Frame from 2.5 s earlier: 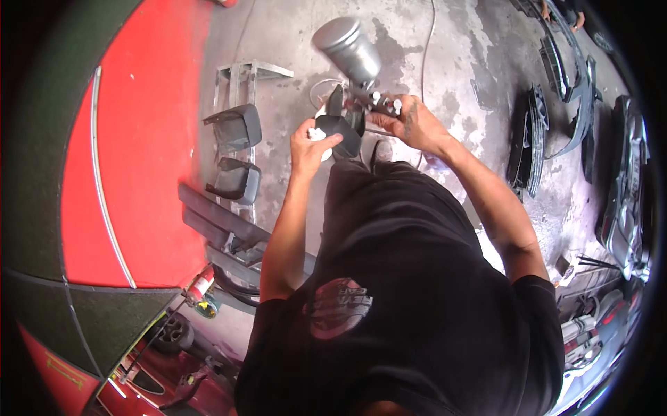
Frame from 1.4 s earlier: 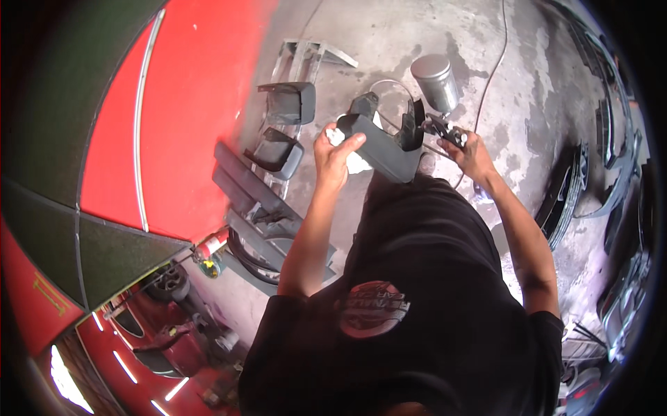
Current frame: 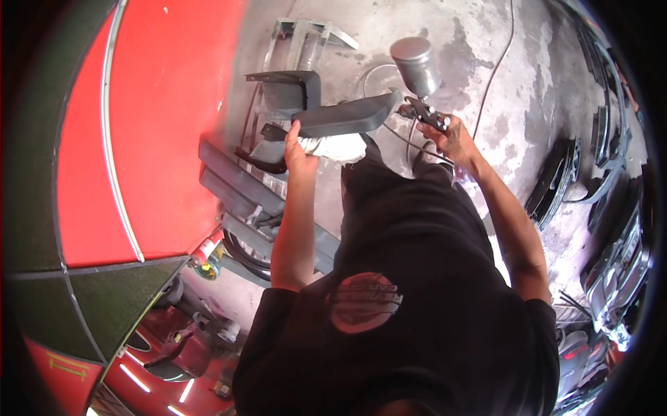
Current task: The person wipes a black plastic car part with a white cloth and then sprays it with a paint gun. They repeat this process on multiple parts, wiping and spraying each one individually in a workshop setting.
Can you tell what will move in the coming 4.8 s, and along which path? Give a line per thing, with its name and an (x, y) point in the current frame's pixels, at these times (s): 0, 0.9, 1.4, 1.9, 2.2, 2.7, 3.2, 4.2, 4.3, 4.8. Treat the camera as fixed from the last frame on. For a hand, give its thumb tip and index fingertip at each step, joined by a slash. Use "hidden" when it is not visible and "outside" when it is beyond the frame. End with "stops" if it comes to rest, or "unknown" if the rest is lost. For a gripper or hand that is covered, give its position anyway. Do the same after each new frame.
silver paint spray gun: (419, 85) (396, 74) (405, 77) (334, 28) (292, 26) (283, 17) (334, 30) (391, 44) (391, 50) (345, 107)
white cloth: (336, 147) (297, 51) (323, 61) (268, 91) (275, 115) (281, 101) (290, 82) (352, 65) (348, 75) (301, 127)
black plastic mud flap: (344, 116) (266, 20) (284, 27) (241, 54) (239, 73) (237, 58) (247, 41) (310, 39) (318, 43) (318, 43)
left hand: (297, 122)/(300, 119) (277, 51)/(276, 49) (300, 66)/(304, 64) (230, 110)/(232, 104) (238, 138)/(243, 130) (251, 119)/(260, 111) (265, 97)/(269, 89) (336, 69)/(332, 70) (342, 76)/(338, 75) (309, 123)/(302, 122)
right hand: (420, 128)/(425, 127) (384, 101)/(386, 105) (395, 103)/(396, 99) (336, 52)/(343, 51) (301, 43)/(305, 39) (295, 34)/(296, 30) (347, 44)/(353, 40) (387, 64)/(391, 65) (386, 71)/(390, 73) (349, 128)/(351, 127)

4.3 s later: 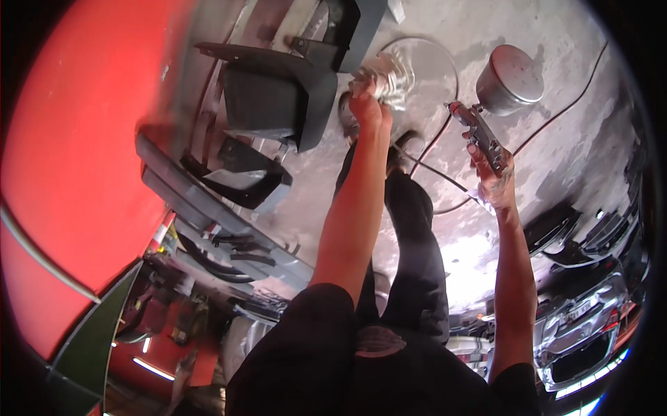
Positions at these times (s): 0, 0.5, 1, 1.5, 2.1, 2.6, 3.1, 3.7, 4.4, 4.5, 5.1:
silver paint spray gun: (494, 107) (367, 148) (393, 173) (490, 239) (478, 252) (410, 208) (509, 252) (463, 261) (438, 286) (435, 282) (439, 288)
white cloth: (386, 81) (287, 165) (274, 168) (360, 261) (376, 276) (369, 274) (381, 247) (346, 205) (384, 223) (389, 220) (379, 242)
black plastic mud flap: (273, 97) (273, 97) (274, 101) (329, 183) (374, 238) (360, 222) (456, 226) (407, 324) stops
left hand: (374, 79)/(367, 73) (300, 162)/(288, 152) (285, 132)/(275, 128) (286, 225)/(299, 194) (356, 269)/(362, 256) (351, 252)/(355, 250) (410, 219)/(400, 225) (352, 245)/(349, 235) (382, 255)/(396, 244) (394, 241)/(396, 226) (379, 260)/(387, 251)
right hand: (469, 144)/(468, 136) (365, 193)/(367, 184) (388, 216)/(388, 201) (458, 280)/(456, 262) (454, 280)/(448, 264) (393, 256)/(393, 239) (469, 278)/(469, 265) (430, 295)/(437, 280) (413, 327)/(419, 307) stops

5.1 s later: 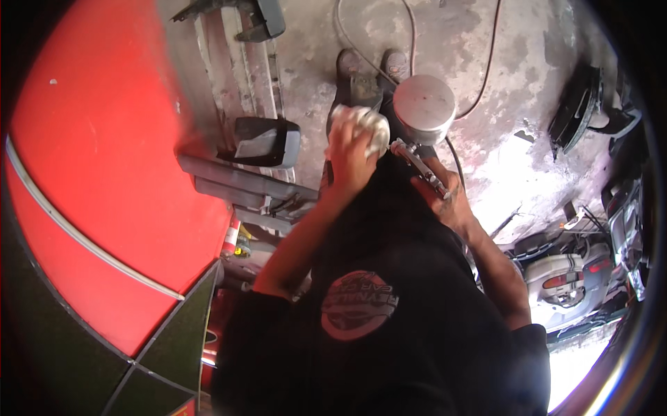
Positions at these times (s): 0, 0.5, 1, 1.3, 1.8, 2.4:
silver paint spray gun: (421, 135) (411, 134) (422, 145) (406, 136) (414, 122) (283, 52)
white cloth: (362, 129) (360, 99) (358, 131) (362, 94) (366, 134) (350, 136)
left hand: (374, 146)/(371, 132) (366, 96)/(357, 88) (380, 140)/(372, 126) (363, 90)/(354, 82) (378, 135)/(376, 124) (348, 118)/(346, 115)
right hand: (418, 182)/(416, 162) (412, 182)/(412, 166) (415, 188)/(413, 169) (411, 183)/(406, 164) (413, 170)/(407, 148) (311, 80)/(306, 66)

